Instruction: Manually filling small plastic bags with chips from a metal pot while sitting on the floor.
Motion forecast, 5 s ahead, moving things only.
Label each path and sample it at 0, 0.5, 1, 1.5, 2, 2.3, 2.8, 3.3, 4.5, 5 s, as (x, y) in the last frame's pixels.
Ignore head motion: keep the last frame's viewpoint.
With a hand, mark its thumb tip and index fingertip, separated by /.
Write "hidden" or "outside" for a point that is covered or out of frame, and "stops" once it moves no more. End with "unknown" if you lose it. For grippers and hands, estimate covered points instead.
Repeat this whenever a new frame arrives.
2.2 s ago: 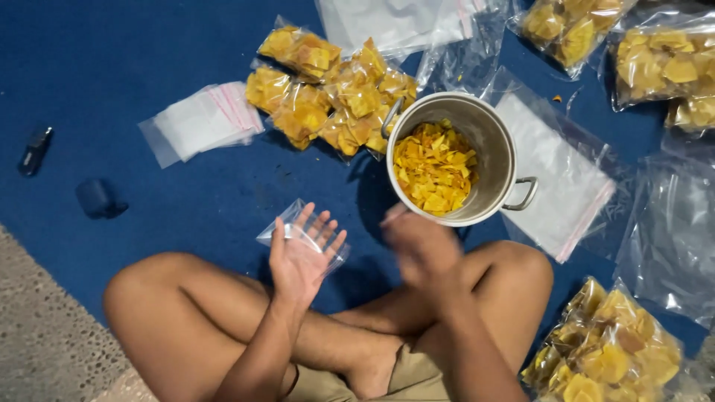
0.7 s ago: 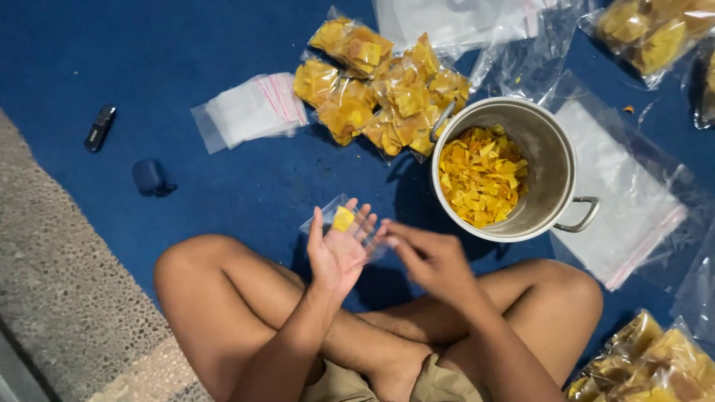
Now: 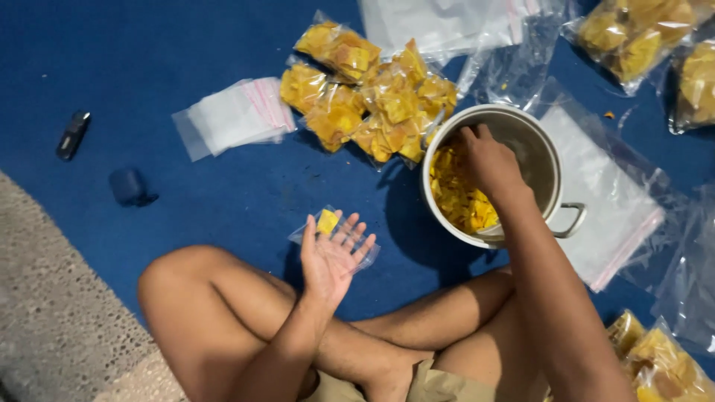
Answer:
small clear plastic bag: (334, 237) (335, 239) (335, 241) (334, 241) (335, 241) (334, 242) (336, 241) (337, 242) (364, 243) (344, 265)
bunch of yellow chips: hidden hidden hidden hidden (426, 227) (361, 275) (356, 265) (349, 266) (359, 221) (333, 249)
left hand: (308, 216)/(338, 212) (308, 216)/(337, 213) (308, 217)/(336, 214) (307, 218)/(336, 215) (302, 219)/(337, 214) (299, 222)/(336, 213) (306, 224)/(342, 211) (304, 224)/(344, 211) (325, 226)/(371, 216) (295, 234)/(331, 208)
right hand: (470, 162)/(464, 133) (473, 173)/(467, 155) (468, 187)/(483, 177) (485, 182)/(482, 173) (438, 219)/(440, 211) (369, 264)/(367, 258) (369, 262)/(364, 251) (360, 273)/(355, 257) (381, 273)/(370, 266) (377, 307)/(365, 288)

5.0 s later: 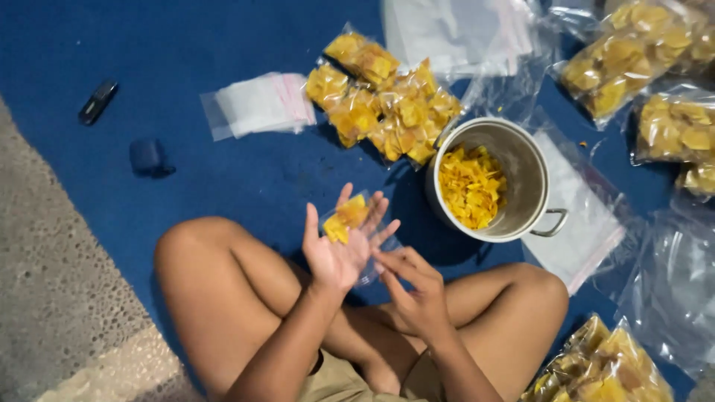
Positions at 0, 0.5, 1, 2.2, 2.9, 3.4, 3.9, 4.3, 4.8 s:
small clear plastic bag: (356, 232) (347, 223) (351, 223) (346, 223) (356, 221) (357, 222) (364, 220) stops
bunch of yellow chips: (345, 219) (333, 209) (336, 208) (331, 210) (341, 210) hidden hidden hidden hidden
yellow chip piece: hidden hidden hidden (372, 241) (364, 215) hidden hidden hidden hidden
left hand: (310, 202)/(347, 181) (303, 191)/(338, 177) (305, 192)/(342, 177) (304, 193)/(335, 182) (315, 193)/(347, 181) (324, 194)/(349, 181) (340, 202)/(353, 181) (339, 201)/(353, 179) (342, 201)/(367, 184)
right hand: (385, 271)/(376, 252) (472, 158)/(472, 144) (453, 147)/(465, 139) (377, 250)/(372, 250) (379, 232)/(376, 228) (375, 225)/(376, 221) (383, 219)/(383, 213) (387, 222)/(384, 216) (390, 220)/(386, 218)

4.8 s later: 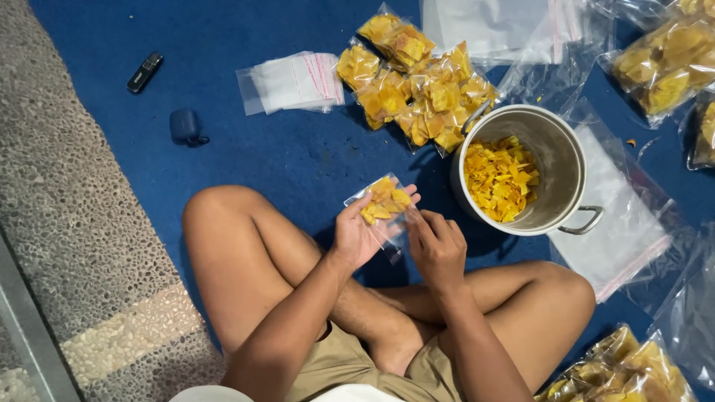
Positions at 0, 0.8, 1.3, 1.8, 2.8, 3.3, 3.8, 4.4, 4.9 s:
left hand: (367, 192)/(393, 178) (371, 192)/(396, 182) (381, 198)/(402, 185) (372, 195)/(399, 185) (367, 185)/(393, 189) (354, 184)/(393, 186) (351, 181)/(392, 183) stops
right hand: (412, 214)/(408, 211) (415, 218)/(407, 208) (414, 220)/(405, 212) (409, 226)/(405, 213) (384, 246)/(382, 226) (505, 178)/(506, 163) (490, 180)/(496, 150) (493, 197)/(502, 164) (502, 172)/(506, 156)

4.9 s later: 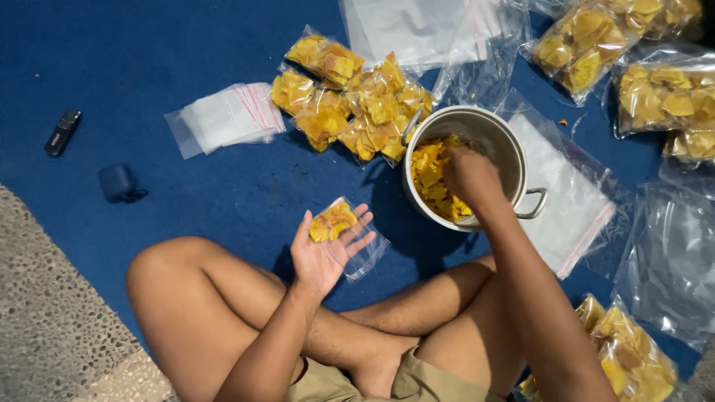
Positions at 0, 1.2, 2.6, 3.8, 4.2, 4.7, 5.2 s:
small clear plastic bag: (345, 234) (333, 237) (336, 229) (336, 235) (338, 228) (327, 225) (330, 224)
bunch of yellow chips: hidden (395, 232) (336, 240) hidden hidden hidden hidden
flat orange-yellow chip: hidden hidden hidden hidden hidden (387, 221) (367, 229)
left hand: (302, 209)/(345, 203) (288, 215)/(330, 205) (293, 216)/(322, 191) (305, 220)/(325, 206) (310, 219)/(325, 204) (303, 215)/(318, 199) (305, 214)/(318, 198)
right hand: (449, 173)/(450, 157) (407, 232)/(411, 227) (348, 242)/(349, 237) (441, 166)/(444, 175) (460, 164)/(467, 168) (399, 226)/(398, 232) (379, 235)/(383, 242)

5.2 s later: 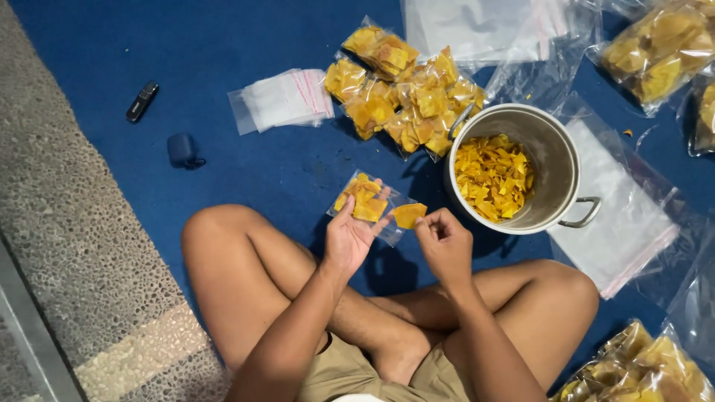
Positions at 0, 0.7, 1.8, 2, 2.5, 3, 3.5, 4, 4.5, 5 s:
small clear plastic bag: (371, 205) (393, 208) (390, 208) (396, 209) (410, 227) (415, 221) (419, 211) stops
flat orange-yellow chip: (408, 214) (399, 206) (386, 200) (396, 203) (408, 221) (401, 214) (403, 205) stops
left hand: (348, 192)/(363, 179) (377, 209)/(382, 189) (379, 206)/(383, 192) (382, 213)/(386, 201) (396, 223)/(406, 213) (393, 220)/(410, 210) (391, 212)/(414, 202) stops
right hand: (419, 222)/(422, 229) (415, 214)/(413, 214) (423, 216)/(416, 205) (428, 216)/(420, 202) (425, 231)/(420, 212) (508, 191)/(511, 178) (533, 175)/(533, 158) (514, 155)/(518, 136) (533, 164)/(534, 143) (556, 151)/(561, 143)

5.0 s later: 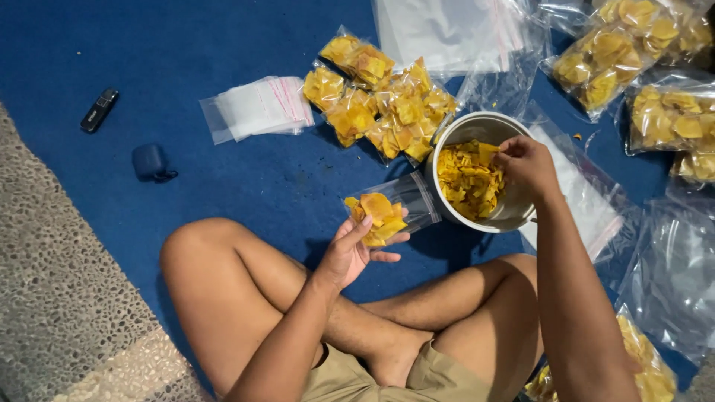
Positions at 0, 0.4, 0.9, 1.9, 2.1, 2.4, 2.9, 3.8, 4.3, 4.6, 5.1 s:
small clear plastic bag: (391, 212) (397, 209) (400, 218) (397, 221) (398, 220) (397, 221) (412, 229) (417, 241) (398, 219) (394, 208) (397, 204)
flat orange-yellow chip: (377, 208) (383, 206) (386, 211) (390, 211) (390, 211) (391, 210) (402, 217) hidden hidden hidden hidden
flat yellow chip: (488, 154) (485, 184) (446, 208) (449, 220) (448, 223) (442, 226) (460, 216) (416, 234) hidden hidden hidden
left hand: (369, 215)/(386, 204) (376, 214)/(389, 200) (375, 219)/(391, 203) (378, 219)/(393, 199) (378, 219)/(392, 201) (380, 219)/(395, 199) (389, 224)/(404, 200) (400, 234)/(417, 225) (368, 217)/(385, 205) (370, 216)/(378, 201) (374, 214)/(379, 198)
right hand: (498, 161)/(501, 154) (487, 192)/(498, 184) (452, 221)/(457, 215) (445, 233)/(443, 229) (448, 240)/(445, 237) (441, 238)/(438, 238) (466, 228)/(452, 245) (456, 240)/(439, 223) (508, 179)/(505, 167) (495, 182)/(507, 177) (493, 177)/(500, 168)

